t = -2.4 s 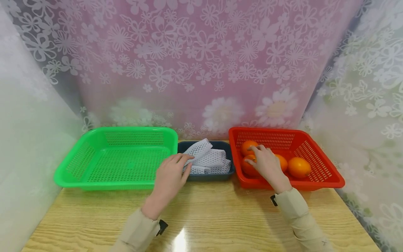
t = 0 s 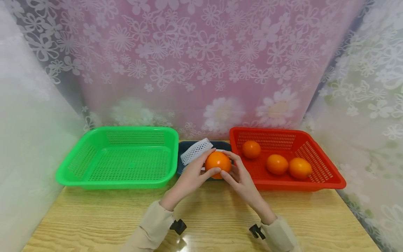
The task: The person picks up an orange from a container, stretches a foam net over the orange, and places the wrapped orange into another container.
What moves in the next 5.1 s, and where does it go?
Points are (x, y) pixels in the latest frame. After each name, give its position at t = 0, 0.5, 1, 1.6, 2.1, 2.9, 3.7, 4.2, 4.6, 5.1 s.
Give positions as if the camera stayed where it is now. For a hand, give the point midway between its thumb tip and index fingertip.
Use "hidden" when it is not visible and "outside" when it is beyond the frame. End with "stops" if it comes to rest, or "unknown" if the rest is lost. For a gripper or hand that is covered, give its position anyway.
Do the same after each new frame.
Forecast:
orange: (218, 165) (204, 189) (200, 198) (199, 202) stops
white foam net: (196, 150) (196, 150) (196, 150) (196, 150) (196, 150) (195, 139) (192, 154) (189, 161) (197, 174) (190, 187)
left hand: (223, 159) (210, 187) (207, 196) (206, 198) (207, 199) (209, 198) (190, 168) (185, 165) (196, 173) unknown
right hand: (226, 163) (212, 187) (206, 196) (206, 187) (198, 156) (207, 140) (207, 158) (208, 165) (204, 172) (200, 179)

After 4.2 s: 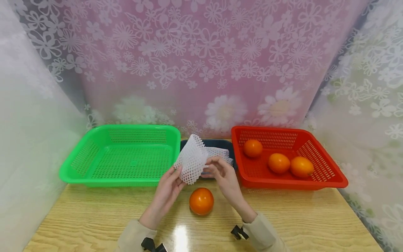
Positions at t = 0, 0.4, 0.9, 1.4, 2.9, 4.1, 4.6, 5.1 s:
orange: (201, 202) (201, 202) (201, 202) (201, 202) (203, 202) (204, 192) (201, 192) (204, 194)
white foam net: (191, 160) (200, 173) (193, 186) (200, 173) (201, 202) (202, 193) (203, 194) (206, 195)
left hand: (187, 164) (198, 171) unknown
right hand: (210, 163) (206, 171) (202, 178) (214, 169) (216, 193) (215, 180) stops

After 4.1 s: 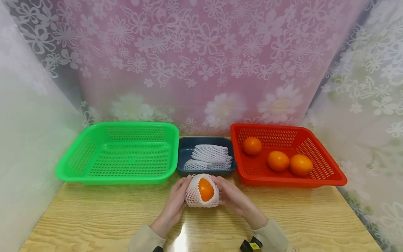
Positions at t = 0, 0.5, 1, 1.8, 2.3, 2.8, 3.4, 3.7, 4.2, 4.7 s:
orange: (203, 191) (200, 191) (204, 193) (203, 191) (203, 184) (211, 178) (201, 180) (196, 179) (155, 145) (157, 160)
white foam net: (201, 192) (202, 193) (206, 193) (203, 196) (202, 188) (210, 182) (202, 183) (198, 182) (156, 148) (159, 161)
left hand: (198, 178) (201, 182) (204, 178) (205, 180) (201, 175) (205, 170) (208, 176) (204, 173) (162, 140) (163, 155)
right hand: (214, 178) (214, 178) (217, 176) (216, 179) (207, 179) (214, 172) (210, 172) (210, 172) (219, 170) (222, 171)

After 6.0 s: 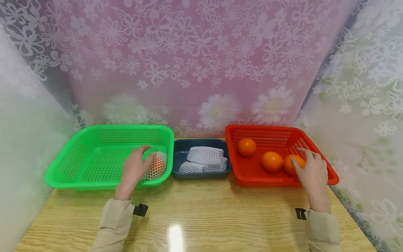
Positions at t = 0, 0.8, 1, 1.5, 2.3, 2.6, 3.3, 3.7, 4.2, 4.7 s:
orange: (294, 165) (293, 166) (292, 165) (286, 145) (214, 163) (206, 169) (203, 176) (201, 188) (199, 198) (199, 205)
left hand: (158, 149) (159, 145) (160, 145) (172, 147) (204, 159) (210, 163) (209, 172) (209, 185) (207, 194) (206, 198)
right hand: (297, 154) (294, 163) (292, 161) (286, 140) (218, 163) (210, 170) (211, 172) (208, 183) (205, 193) (203, 195)

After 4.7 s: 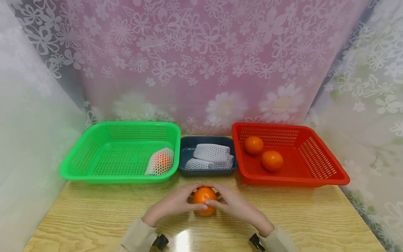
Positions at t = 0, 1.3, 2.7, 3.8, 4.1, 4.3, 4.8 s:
white foam net: (199, 164) (196, 159) (201, 172) (204, 191) (205, 190) (207, 193) (208, 199)
left hand: (211, 195) (212, 193) (198, 167) (208, 179) (208, 180) (207, 180) (204, 185)
right hand: (209, 192) (206, 155) (214, 171) (211, 180) (214, 178) (215, 181) (218, 186)

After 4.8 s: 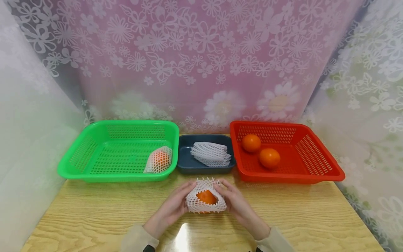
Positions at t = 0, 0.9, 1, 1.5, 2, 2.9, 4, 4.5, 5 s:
orange: (205, 200) (204, 200) (204, 200) (203, 190) (204, 187) (199, 183) (212, 176) (212, 179) (206, 177)
white foam net: (206, 196) (204, 201) (204, 201) (203, 190) (206, 187) (199, 185) (210, 180) (211, 181) (205, 179)
left hand: (203, 183) (199, 188) (199, 188) (199, 174) (202, 173) (201, 170) (204, 163) (217, 177) (212, 176)
right hand: (217, 184) (215, 185) (214, 185) (211, 175) (215, 171) (206, 176) (212, 171) stops

